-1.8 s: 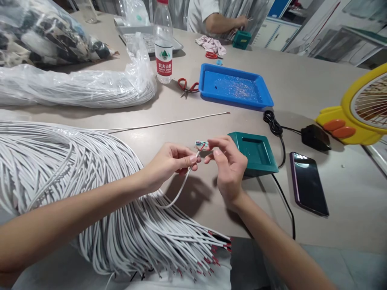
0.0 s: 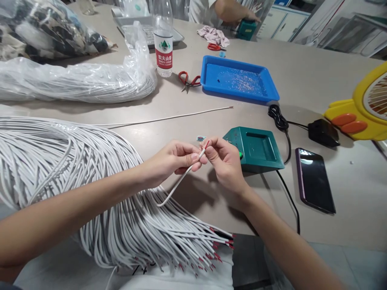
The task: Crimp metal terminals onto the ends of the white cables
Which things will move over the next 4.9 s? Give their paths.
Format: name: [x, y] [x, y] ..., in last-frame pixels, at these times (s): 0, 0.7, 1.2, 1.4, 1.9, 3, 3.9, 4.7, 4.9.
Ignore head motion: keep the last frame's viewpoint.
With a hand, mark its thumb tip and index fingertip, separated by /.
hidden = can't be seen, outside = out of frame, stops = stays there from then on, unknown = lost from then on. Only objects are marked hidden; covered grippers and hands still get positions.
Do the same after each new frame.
white cable: [175, 187] [184, 186] [182, 188] [187, 191] [182, 185] [179, 173] [182, 178] stops
left hand: [205, 156]/[206, 165] [206, 156]/[201, 159] [205, 158]/[197, 160] [205, 158]/[203, 166] [199, 149]/[196, 155] [186, 133]/[186, 136] [196, 144]/[196, 134] [198, 147]/[198, 138] [197, 149]/[197, 140]
right hand: [205, 145]/[205, 154] [215, 140]/[201, 150] [204, 149]/[202, 156] [206, 151]/[206, 160] [207, 145]/[206, 154] [199, 161]/[208, 170] [213, 142]/[211, 139] [213, 144]/[215, 146] [211, 146]/[214, 148]

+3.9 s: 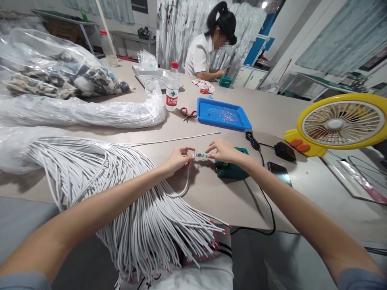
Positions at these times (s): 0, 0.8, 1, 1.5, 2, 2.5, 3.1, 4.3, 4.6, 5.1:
white cable: hidden hidden hidden hidden hidden hidden hidden [253, 218] [199, 182] [193, 185]
left hand: [197, 157]/[196, 150] [199, 159]/[198, 153] [198, 160]/[197, 155] [195, 161]/[195, 156] [200, 153]/[198, 154] [203, 160]/[199, 164] [202, 178]/[204, 178] [242, 217]/[239, 215] [222, 165]/[219, 172] [205, 161]/[203, 165]
right hand: [208, 156]/[206, 154] [208, 158]/[210, 160] [207, 159]/[209, 161] [212, 148]/[208, 145] [203, 153]/[200, 150] [200, 157]/[200, 159] [213, 152]/[208, 160] unknown

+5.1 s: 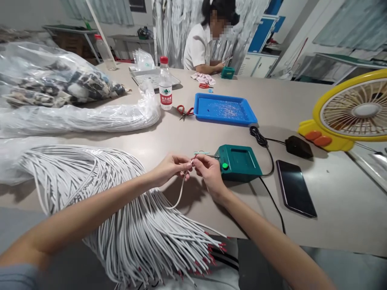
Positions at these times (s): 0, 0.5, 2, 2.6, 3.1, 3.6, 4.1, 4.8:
right hand: [193, 159]/[192, 162] [193, 163]/[195, 152] [196, 159]/[195, 161] [191, 161]/[191, 164] [190, 162]/[191, 164] [193, 163]/[194, 168] [194, 161]/[195, 167] [192, 161]/[192, 162]

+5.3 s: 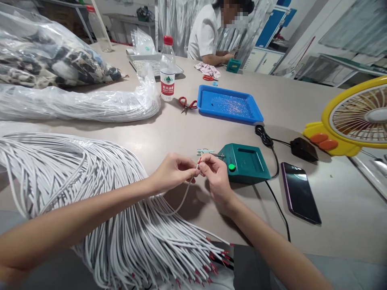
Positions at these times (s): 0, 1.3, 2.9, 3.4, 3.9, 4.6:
white cable: [184, 198] [181, 197] hidden [183, 189] stops
right hand: [199, 162]/[200, 167] [198, 161]/[198, 166] [182, 145]/[185, 141] [211, 159]/[213, 161] [210, 161]/[213, 163] [222, 146]/[217, 146]

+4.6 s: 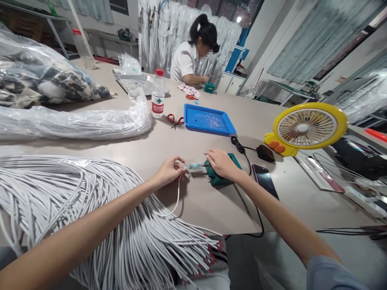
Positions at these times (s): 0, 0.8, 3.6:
bundle of white cables: [97, 197] [97, 197] [123, 214]
left hand: [188, 170]/[186, 165] [194, 174]/[191, 177] [62, 256]/[103, 233]
right hand: [208, 155]/[204, 155] [191, 171]/[188, 169] [173, 198]/[171, 194]

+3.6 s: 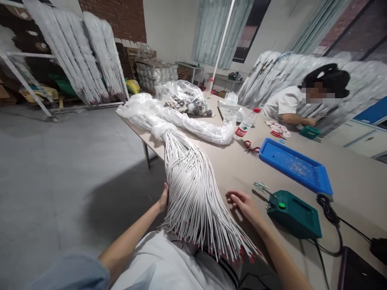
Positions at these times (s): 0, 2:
bundle of white cables: [192, 185] [210, 184]
left hand: [166, 182]/[180, 187] [222, 198]/[239, 216]
right hand: [231, 195]/[227, 195] [227, 204]/[223, 188]

